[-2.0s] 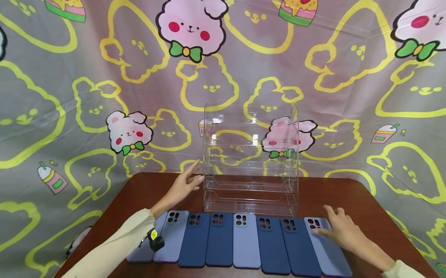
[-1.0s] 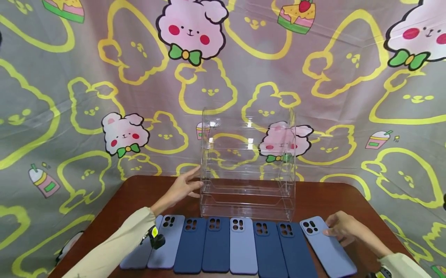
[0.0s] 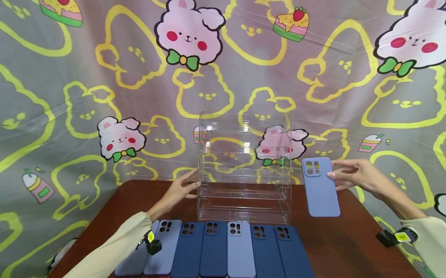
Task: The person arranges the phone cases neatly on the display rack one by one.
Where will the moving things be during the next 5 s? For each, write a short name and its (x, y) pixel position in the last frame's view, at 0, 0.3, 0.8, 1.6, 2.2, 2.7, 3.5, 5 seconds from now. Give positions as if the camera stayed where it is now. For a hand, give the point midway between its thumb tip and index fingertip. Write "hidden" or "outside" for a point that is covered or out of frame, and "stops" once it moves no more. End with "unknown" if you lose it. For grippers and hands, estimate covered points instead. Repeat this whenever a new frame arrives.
light blue phone case: (321, 187) (301, 166) (275, 142) (231, 123) (212, 130) stops
left hand: (198, 176) (199, 171) (199, 167) (199, 169) (199, 169) (200, 169) (199, 164) (199, 164)
right hand: (330, 171) (313, 152) (287, 128) (241, 111) (221, 119) (236, 119) (277, 150) (293, 239)

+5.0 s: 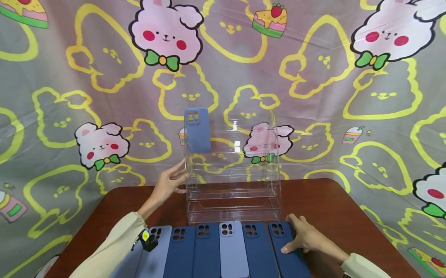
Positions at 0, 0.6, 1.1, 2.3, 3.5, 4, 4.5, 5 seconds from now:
dark blue phone case: (289, 250) (290, 251) (292, 233) (273, 123) (258, 126) stops
right hand: (283, 235) (294, 232) (295, 209) (287, 106) (265, 109) (267, 112) (273, 126) (266, 167)

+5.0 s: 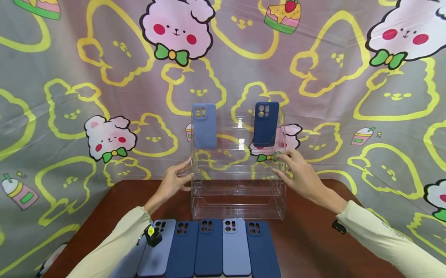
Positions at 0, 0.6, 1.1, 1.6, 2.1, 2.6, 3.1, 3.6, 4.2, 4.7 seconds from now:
dark blue phone case: (263, 249) (263, 249) (263, 249) (263, 249) (267, 251) (270, 250) (270, 248) (267, 225) (257, 166) (246, 150)
right hand: (274, 166) (257, 216) (256, 222) (258, 233) (265, 235) (273, 233) (271, 227) (269, 201) (268, 151) (258, 134)

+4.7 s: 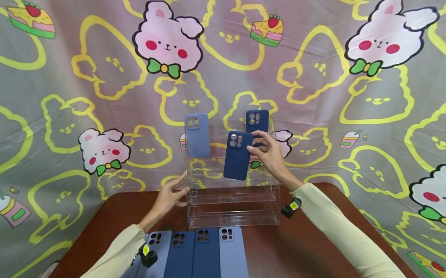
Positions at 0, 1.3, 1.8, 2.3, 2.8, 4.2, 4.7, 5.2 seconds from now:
dark blue phone case: (238, 156) (214, 152) (202, 157) stops
left hand: (187, 180) (187, 181) (187, 180) (187, 181) (187, 181) (186, 170) stops
right hand: (249, 140) (222, 137) (211, 142) (206, 144) (210, 149) (231, 211) (234, 241) (234, 246)

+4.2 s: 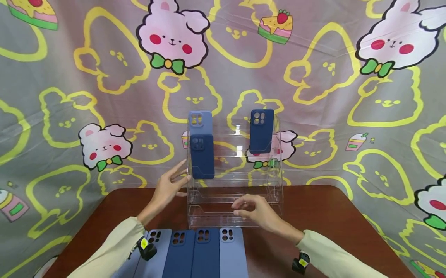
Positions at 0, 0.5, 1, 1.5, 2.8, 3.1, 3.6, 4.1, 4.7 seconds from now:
light blue phone case: (233, 256) (233, 256) (234, 257) (235, 259) (241, 261) (248, 244) (258, 171) (263, 145) (263, 155)
right hand: (232, 211) (235, 242) (235, 247) (239, 246) (245, 245) (251, 219) (266, 153) (274, 127) (271, 139)

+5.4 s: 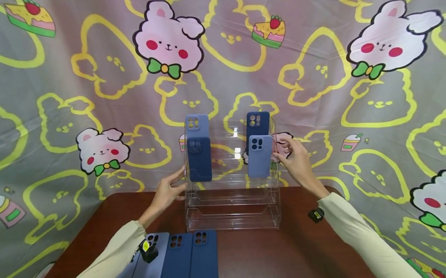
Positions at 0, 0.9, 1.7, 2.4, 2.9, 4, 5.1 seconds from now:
light blue phone case: (125, 269) (125, 269) (125, 269) (124, 260) (123, 258) (155, 196) (197, 176)
left hand: (185, 176) (184, 177) (125, 239) (124, 250) (122, 248) (142, 180) (185, 163)
right hand: (276, 148) (278, 183) stops

